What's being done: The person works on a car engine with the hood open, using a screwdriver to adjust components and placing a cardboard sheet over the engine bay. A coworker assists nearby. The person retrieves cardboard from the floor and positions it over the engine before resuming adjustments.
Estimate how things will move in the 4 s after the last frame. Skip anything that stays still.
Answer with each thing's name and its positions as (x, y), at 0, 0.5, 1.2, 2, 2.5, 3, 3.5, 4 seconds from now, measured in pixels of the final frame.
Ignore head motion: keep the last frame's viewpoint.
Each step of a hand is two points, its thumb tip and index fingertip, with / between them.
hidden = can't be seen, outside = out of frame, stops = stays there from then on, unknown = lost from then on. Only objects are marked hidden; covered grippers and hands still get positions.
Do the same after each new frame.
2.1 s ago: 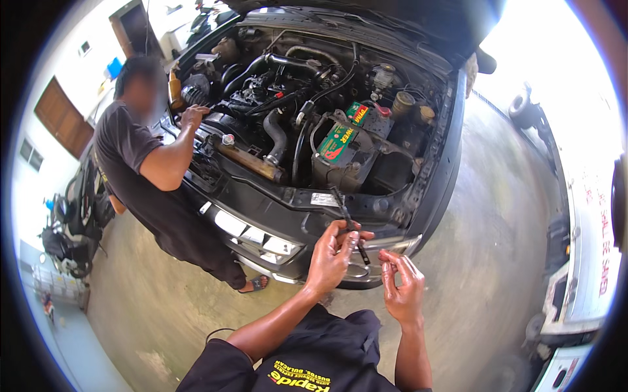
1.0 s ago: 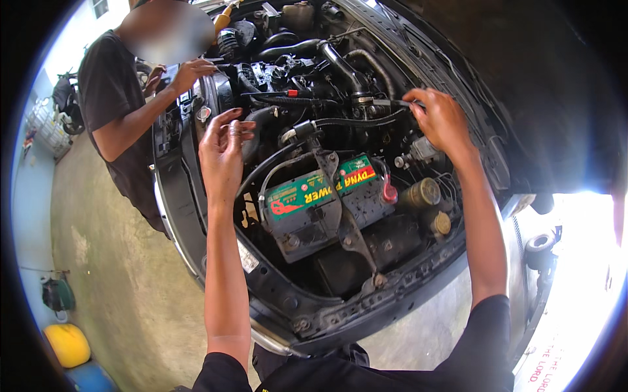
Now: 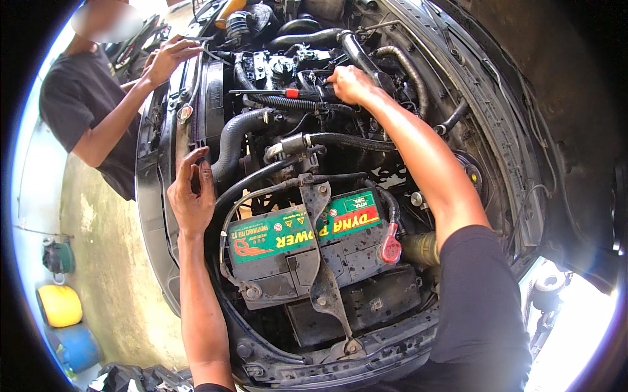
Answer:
black detailing brush: (330, 81) (326, 80) (330, 98) (325, 94) (330, 90) (335, 87) (339, 84) (338, 89)
left hand: (204, 164)/(203, 149) (211, 143)/(212, 130) (224, 139)/(226, 126) (223, 139)/(224, 125) (250, 145)/(254, 132) (219, 142)/(223, 130) (236, 144)/(240, 133) (244, 150)/(247, 141)
right hand: (336, 83)/(332, 79) (330, 86)/(330, 85) (336, 106)/(334, 103) (330, 98)/(329, 98) (365, 113)/(365, 112) (333, 106)/(332, 101) (344, 92)/(332, 80) (344, 93)/(336, 84)

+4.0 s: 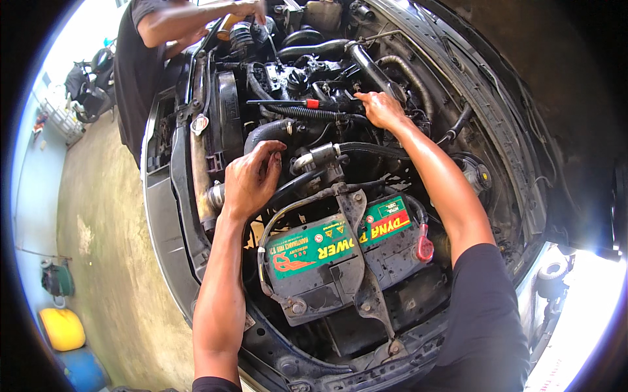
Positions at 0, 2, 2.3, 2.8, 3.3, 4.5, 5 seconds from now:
black detailing brush: (357, 97) (351, 103) (339, 105) (336, 101) (339, 94) (363, 102) (364, 99)
left hand: (278, 156)/(281, 147) (271, 158)/(276, 147) (270, 152)/(275, 141) (271, 155)/(276, 144) (279, 156)/(283, 144) (283, 161)/(287, 152) (289, 163)/(293, 154)
right hand: (363, 101)/(354, 92) (358, 111)/(347, 104) (359, 110)/(344, 102) (354, 105)/(336, 98) (354, 100)/(337, 92) (367, 113)/(366, 110) (362, 108)/(364, 110)

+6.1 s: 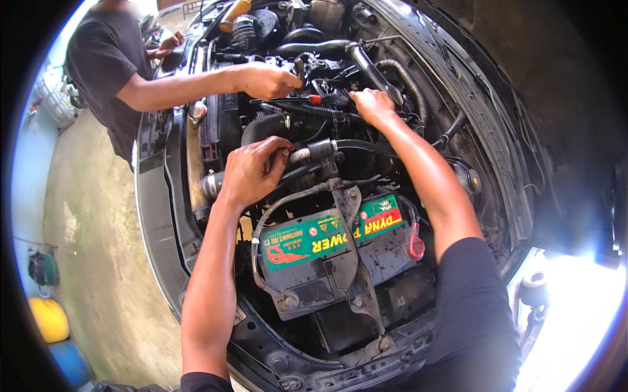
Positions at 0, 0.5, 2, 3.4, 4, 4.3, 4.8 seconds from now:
black detailing brush: (352, 94) (338, 97) (305, 80) (331, 80) (327, 79) (323, 79) (319, 80)
black brush with red collar: (306, 98) (306, 98) (260, 108) (261, 102) (259, 101) (252, 99) (249, 92)
left hand: (276, 152)/(279, 142) (273, 123)/(257, 114) (228, 129)/(224, 119) (225, 125)/(221, 116) (226, 122)/(223, 111) (225, 121)/(221, 111) (223, 118)/(219, 107)
right hand: (352, 102)/(346, 96) (342, 103)/(334, 97) (320, 89)/(310, 88) (308, 102)/(303, 100) (304, 95)/(299, 93) (305, 101)/(299, 97) (301, 97)/(295, 93)

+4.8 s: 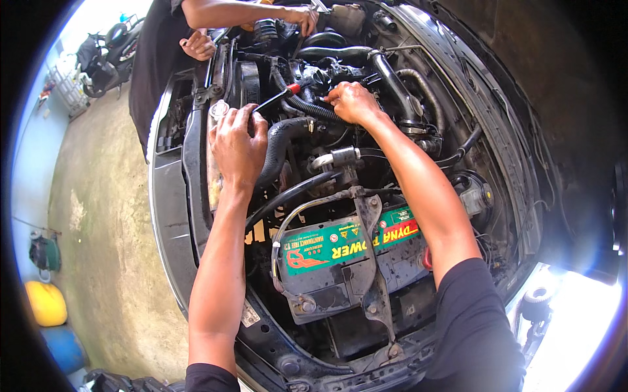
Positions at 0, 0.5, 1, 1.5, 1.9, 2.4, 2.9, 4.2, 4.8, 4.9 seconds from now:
black detailing brush: (351, 86) (349, 88) (343, 85) (346, 84) (350, 86) (328, 79) hidden hidden hidden hidden
black brush with red collar: (286, 92) (287, 93) (287, 95) (292, 94) (296, 94) (273, 87) (266, 88) (284, 92) (292, 93) (292, 93)
left hand: (257, 116)/(252, 105) (259, 116)/(254, 105) (266, 115)/(262, 104) (265, 116)/(260, 105) (269, 115)/(265, 104) (254, 113)/(248, 103) (253, 112)/(246, 104) (260, 113)/(255, 103) (266, 112)/(262, 102) (266, 114)/(263, 103)
right hand: (332, 102)/(326, 97) (330, 99)/(324, 94) (335, 94)/(328, 90) (333, 93)/(325, 90) (334, 95)/(327, 90) (315, 92)/(308, 91) (315, 89)/(312, 87) (349, 129)/(336, 122) stops

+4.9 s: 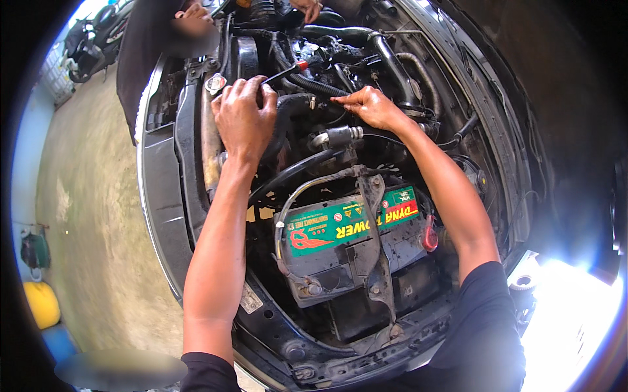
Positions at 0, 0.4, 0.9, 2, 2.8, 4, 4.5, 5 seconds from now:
black brush with red collar: (293, 69) (301, 81) (297, 74) (243, 100) (231, 113) (272, 86) (262, 87) (266, 91)
left hand: (266, 89)/(262, 78) (265, 96)/(262, 85) (276, 89)/(272, 80) (199, 121)/(207, 112) (183, 118)/(196, 108) (224, 89)/(240, 80) (217, 85)/(232, 80) (220, 85)/(235, 82)
right hand: (349, 110)/(336, 101) (342, 109)/(330, 101) (339, 109)/(329, 98) (341, 133)/(349, 128) (345, 119)/(344, 126) (341, 131)/(342, 138) (323, 139)/(340, 131) (327, 135)/(339, 127)

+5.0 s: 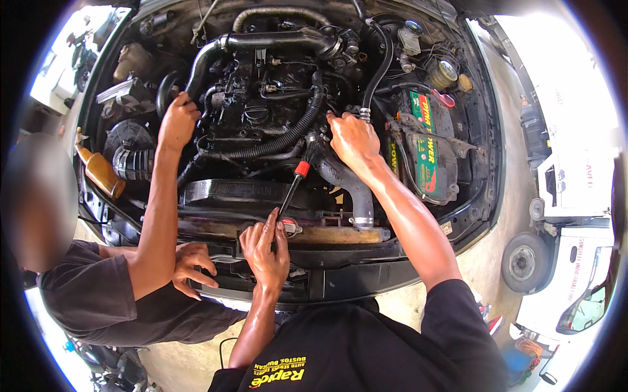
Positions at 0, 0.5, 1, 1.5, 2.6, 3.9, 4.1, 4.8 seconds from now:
black detailing brush: (332, 114) (322, 126) (313, 123) (324, 118) (328, 121) (326, 117) (314, 133) (312, 133)
black brush with red collar: (297, 179) (292, 179) (293, 182) (293, 181) (286, 182) (280, 176) stops
left hand: (278, 225)/(274, 210) (275, 225)/(271, 209) (277, 227)/(271, 210) (279, 227)/(273, 209) (273, 226)/(268, 212) (268, 225)/(262, 209) stops
right hand: (340, 135)/(330, 120) (328, 125)/(325, 123) (318, 129)/(322, 125) (330, 126)/(333, 123) (333, 123)/(330, 122) (321, 114)/(332, 115) (319, 120)/(333, 120) (317, 125)/(331, 124)

